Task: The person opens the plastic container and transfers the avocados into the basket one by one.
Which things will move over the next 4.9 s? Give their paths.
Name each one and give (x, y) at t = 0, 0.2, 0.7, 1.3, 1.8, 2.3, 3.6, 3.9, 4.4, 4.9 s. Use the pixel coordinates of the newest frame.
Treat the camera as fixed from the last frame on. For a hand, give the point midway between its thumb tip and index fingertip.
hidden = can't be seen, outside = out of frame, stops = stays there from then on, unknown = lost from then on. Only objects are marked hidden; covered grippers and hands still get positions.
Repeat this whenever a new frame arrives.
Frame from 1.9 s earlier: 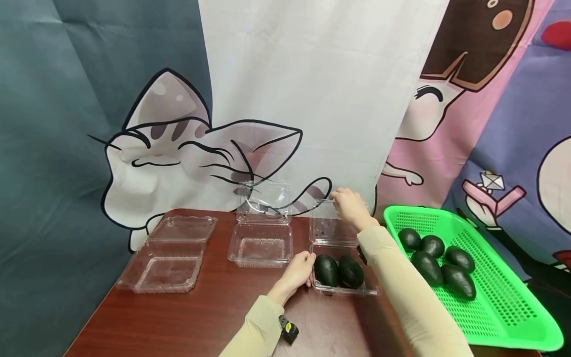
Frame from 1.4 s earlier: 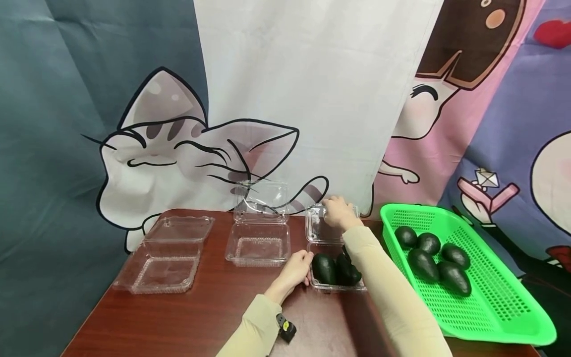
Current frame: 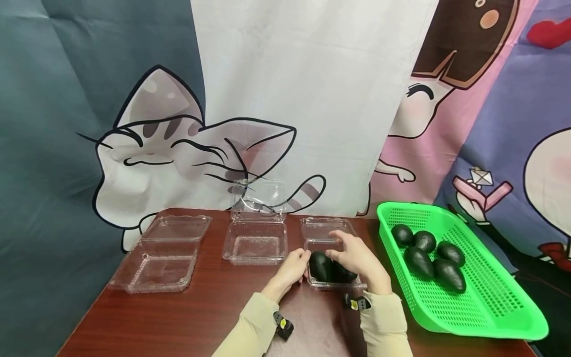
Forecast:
dark green avocado: (320, 267) (321, 266) (320, 264) (320, 264) (320, 256) (323, 254) (397, 213) (419, 236) (421, 268) (424, 282)
right hand: (327, 246) (325, 254) (319, 262) (319, 261) (321, 258) (324, 255) (394, 214) (418, 237) (421, 271) (415, 280)

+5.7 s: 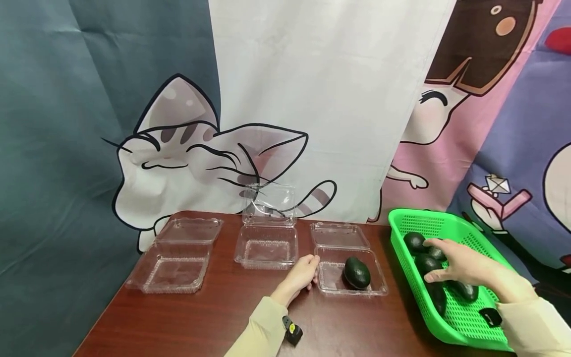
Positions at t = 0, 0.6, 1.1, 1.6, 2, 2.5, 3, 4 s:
dark green avocado: (357, 273) (357, 273) (357, 273) (353, 273) (346, 271) (343, 267) (348, 258) (424, 248)
right hand: (425, 264) (381, 250) (360, 260) (348, 267) (340, 270) (336, 266) (341, 257) (417, 244)

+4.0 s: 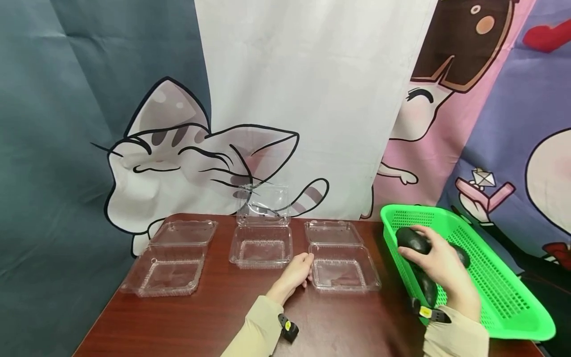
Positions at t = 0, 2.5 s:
dark green avocado: (413, 242) (484, 299)
right hand: (406, 238) (486, 245)

